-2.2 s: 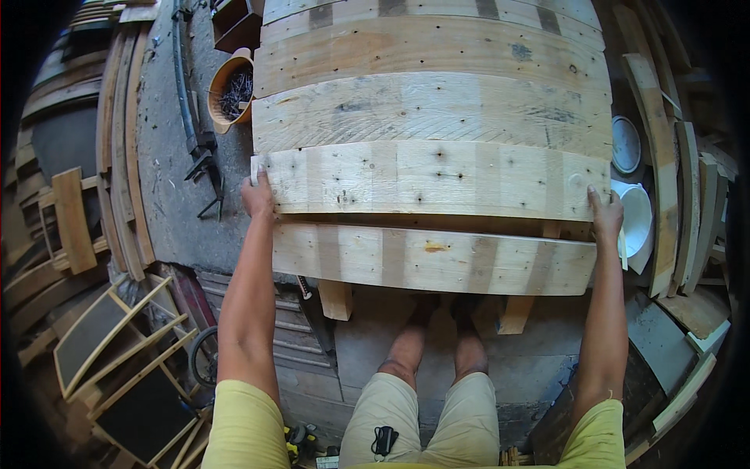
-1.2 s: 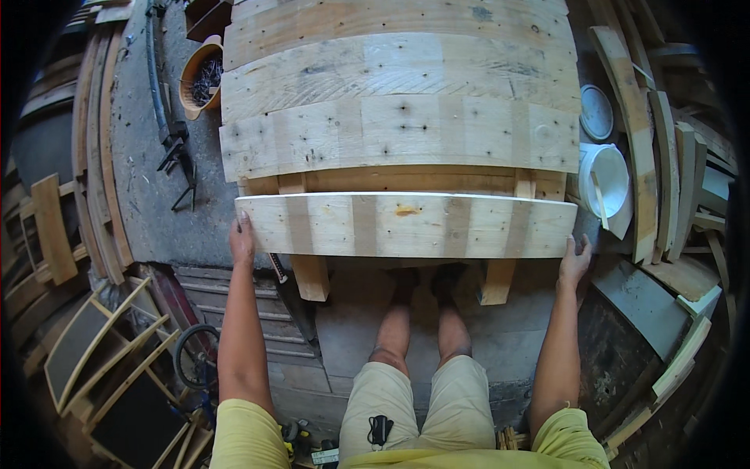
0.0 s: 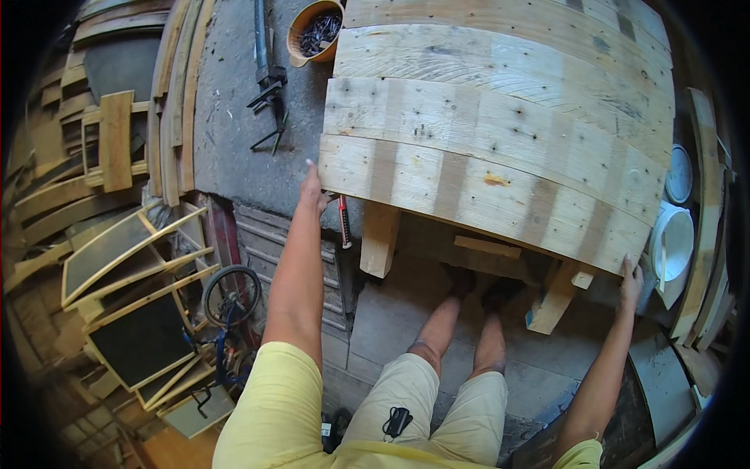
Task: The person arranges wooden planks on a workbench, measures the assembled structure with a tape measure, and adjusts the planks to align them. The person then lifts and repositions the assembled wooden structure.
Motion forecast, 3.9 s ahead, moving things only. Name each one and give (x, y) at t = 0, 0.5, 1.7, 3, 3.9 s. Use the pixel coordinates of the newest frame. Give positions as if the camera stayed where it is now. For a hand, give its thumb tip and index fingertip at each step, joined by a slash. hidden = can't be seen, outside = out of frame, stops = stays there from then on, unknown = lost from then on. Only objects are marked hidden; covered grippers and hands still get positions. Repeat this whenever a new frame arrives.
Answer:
pale plank with dark nail holes: (502, 131) (502, 131) (504, 140) (514, 174) (501, 202)
left hand: (320, 160)/(332, 166) (330, 180)/(334, 180) (348, 99)/(331, 98) (283, 132)/(303, 130) (308, 178)/(324, 169)
right hand: (631, 259)/(633, 261) (633, 261)/(635, 266) (656, 177)/(670, 172) (684, 234)/(687, 236) (649, 260)/(649, 255)

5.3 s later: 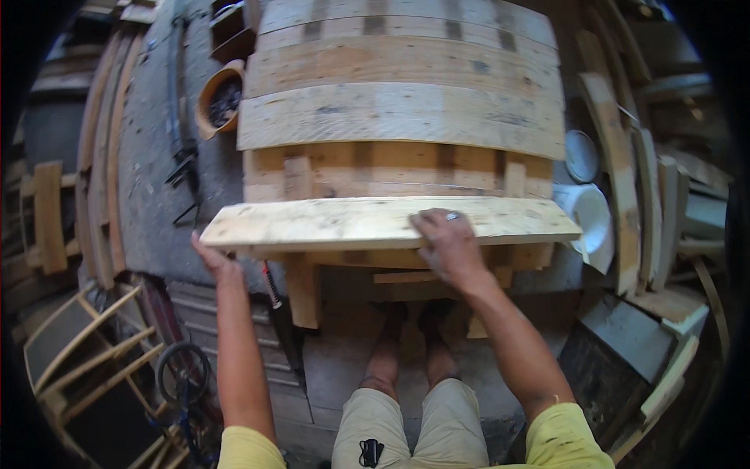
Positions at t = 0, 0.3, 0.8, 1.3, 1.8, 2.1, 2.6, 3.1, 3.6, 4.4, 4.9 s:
pale plank with dark nail holes: (393, 223) (370, 171) (371, 174) (418, 169) stops
plank with rough saw marks: (401, 113) (401, 113) (401, 113) (410, 126) (433, 137) (415, 220) (396, 235) (372, 233) (421, 184) (427, 131) (427, 132)
left hand: (194, 233)/(210, 221) (261, 210)/(245, 205) (304, 206)/(274, 203) (306, 206)/(273, 203) (300, 201)/(270, 202) (286, 199)/(320, 185) (312, 206)/(327, 196) (318, 219)/(331, 208) (327, 145)/(324, 136) (357, 173)/(331, 152) (358, 176)/(334, 154)
right hand: (425, 248)/(417, 218) (416, 169)/(423, 154) (436, 161)/(441, 133) (567, 120)/(570, 135) (643, 201)/(637, 186) (584, 318)/(581, 308) (547, 317)/(567, 294) (530, 299)/(532, 290) (601, 297)/(590, 277) (597, 147)/(587, 155) (596, 133)/(588, 143)

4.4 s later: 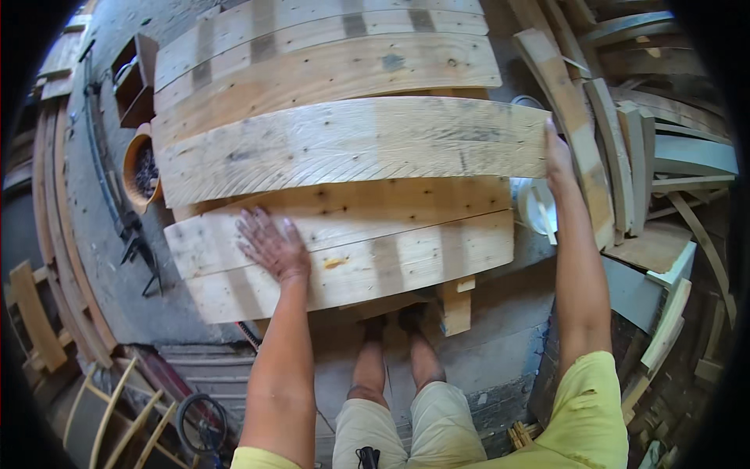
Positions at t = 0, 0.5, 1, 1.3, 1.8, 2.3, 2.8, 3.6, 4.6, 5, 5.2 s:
plank with rough saw marks: (357, 138) (354, 132) (340, 134) (336, 148) (332, 146) (327, 141) (352, 134) (353, 135) (343, 137) (348, 133) (335, 139)
right hand: (548, 121)/(537, 128) (544, 105)/(537, 115) (532, 95)/(527, 103) (523, 100)/(523, 112) (513, 107)/(517, 113) (506, 110)/(521, 118) (502, 111)/(512, 118) (502, 114)/(512, 127) (503, 114)/(512, 128) (506, 113)/(516, 122) (499, 112)/(510, 119)

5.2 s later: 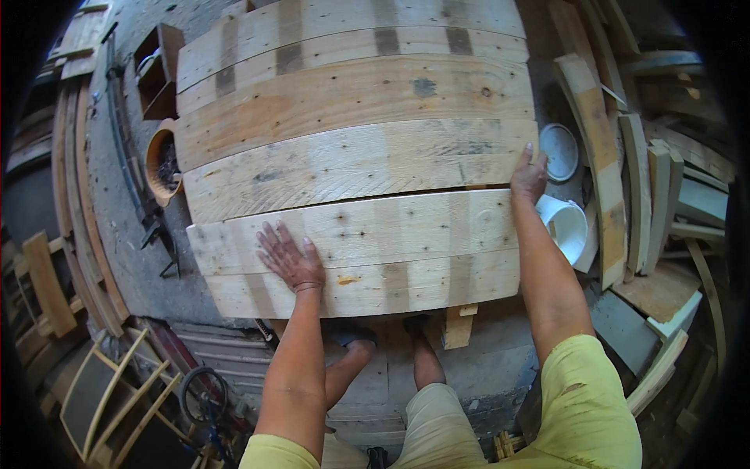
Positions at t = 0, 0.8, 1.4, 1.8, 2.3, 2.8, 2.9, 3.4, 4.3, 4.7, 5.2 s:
pale plank with dark nail holes: (360, 232) (353, 240) (342, 232) (335, 230) stops
plank with rough saw marks: (363, 161) (337, 161) stops
right hand: (532, 146)/(542, 152) (541, 156)/(548, 159) (537, 212)/(535, 198) (415, 316)/(414, 314) (419, 277)/(419, 279) (416, 301)/(417, 308) (421, 290)/(424, 295) (376, 242)/(391, 217) (394, 257)/(413, 211) (403, 246)/(422, 211) (386, 247)/(416, 214)

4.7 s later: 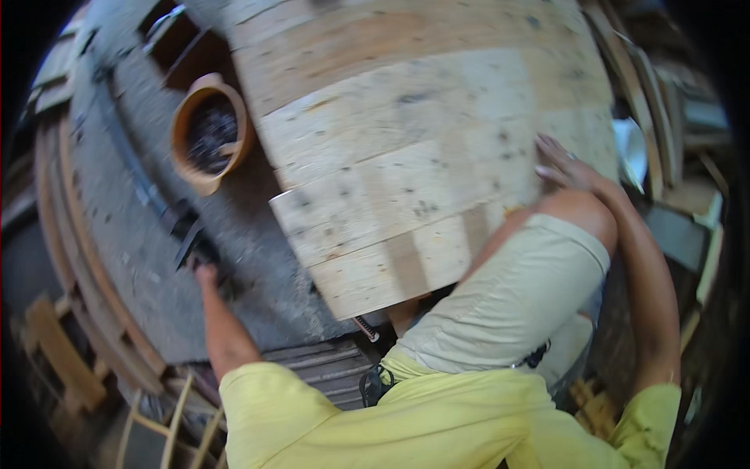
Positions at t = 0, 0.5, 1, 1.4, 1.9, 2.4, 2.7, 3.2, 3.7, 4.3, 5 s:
tape measure: hidden (223, 255) (172, 247) (542, 151) (567, 197) (554, 235) (579, 286) (595, 274) (594, 153) (568, 256) (583, 230)
left hand: (237, 256)/(231, 253) (230, 256)/(223, 258) (173, 235)/(158, 247) (536, 174)/(554, 130) (553, 197)/(580, 183) (556, 168)/(557, 170) (553, 88)/(557, 89) (559, 123)/(562, 98) (561, 118)/(555, 88) (421, 287)/(439, 246) (464, 191)/(469, 144)
right hand: (548, 178)/(547, 146) (540, 178)/(545, 148) (528, 177)/(534, 145) (552, 173)/(551, 144) (557, 196)/(570, 180) (550, 246)/(558, 219) (560, 294)/(568, 269) (589, 275)/(593, 259) (593, 153)/(588, 147) (561, 257)/(564, 242) (573, 232)/(574, 215)

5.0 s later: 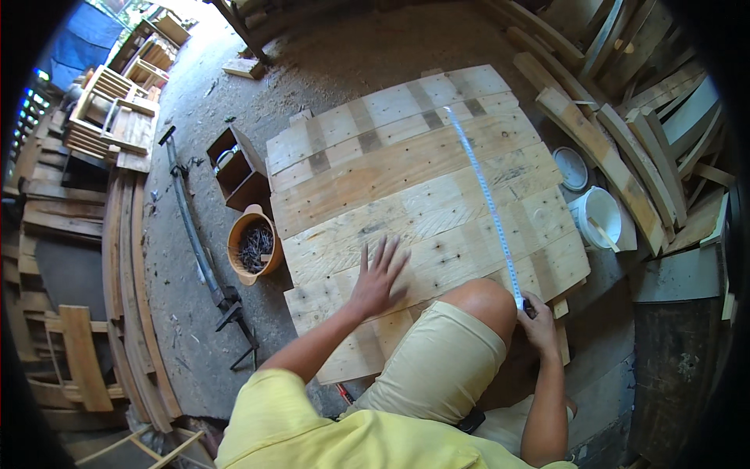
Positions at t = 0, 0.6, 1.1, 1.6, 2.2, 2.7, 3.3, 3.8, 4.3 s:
tape measure: (525, 306) (474, 233) (528, 342) (527, 357) (520, 351) (549, 339) (553, 341) stops
left hand: (407, 289)/(407, 251) (432, 209)/(416, 184) (424, 206)/(410, 181) (422, 204)/(406, 180) (481, 192)/(468, 170) (488, 196)/(481, 172) (470, 168)/(465, 149) (480, 182)/(480, 166) (483, 186)/(485, 172)
right hand: (513, 309)/(516, 295) (467, 230)/(467, 230) (520, 348)/(526, 329) (517, 365)/(529, 342) (511, 359)/(519, 340) (542, 347)/(549, 330) (546, 351)/(558, 329) stops

